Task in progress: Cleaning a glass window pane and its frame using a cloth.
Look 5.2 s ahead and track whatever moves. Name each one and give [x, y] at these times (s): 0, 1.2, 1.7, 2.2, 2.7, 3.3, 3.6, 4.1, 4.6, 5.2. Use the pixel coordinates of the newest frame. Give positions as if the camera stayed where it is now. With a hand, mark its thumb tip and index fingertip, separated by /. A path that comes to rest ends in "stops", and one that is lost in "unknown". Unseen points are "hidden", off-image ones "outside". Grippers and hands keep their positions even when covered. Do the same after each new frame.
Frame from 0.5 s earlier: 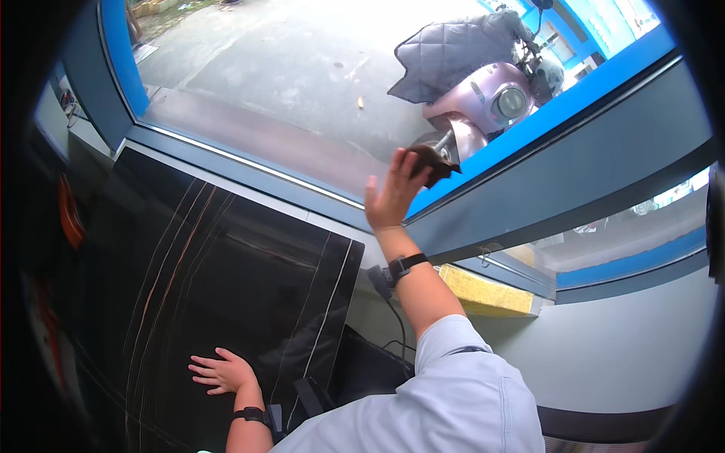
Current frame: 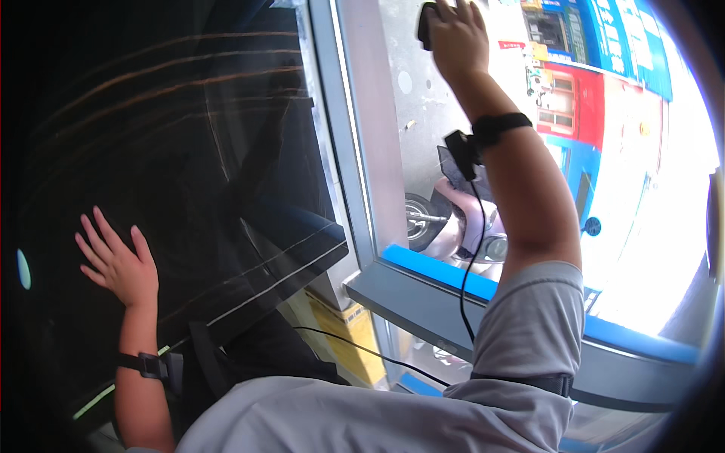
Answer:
dark brown cloth: [429, 25] [448, 150] [422, 254] [399, 103] [407, 62] [396, 245] [396, 42] [380, 191] [413, 164] [389, 217]
right hand: [439, 28]/[436, 14] [470, 167]/[456, 147] [431, 259]/[415, 244] [404, 127]/[385, 109] [410, 89]/[399, 65] [398, 266]/[387, 252] [395, 65]/[388, 42] [379, 216]/[368, 196] [423, 185]/[416, 159] [388, 240]/[377, 222]

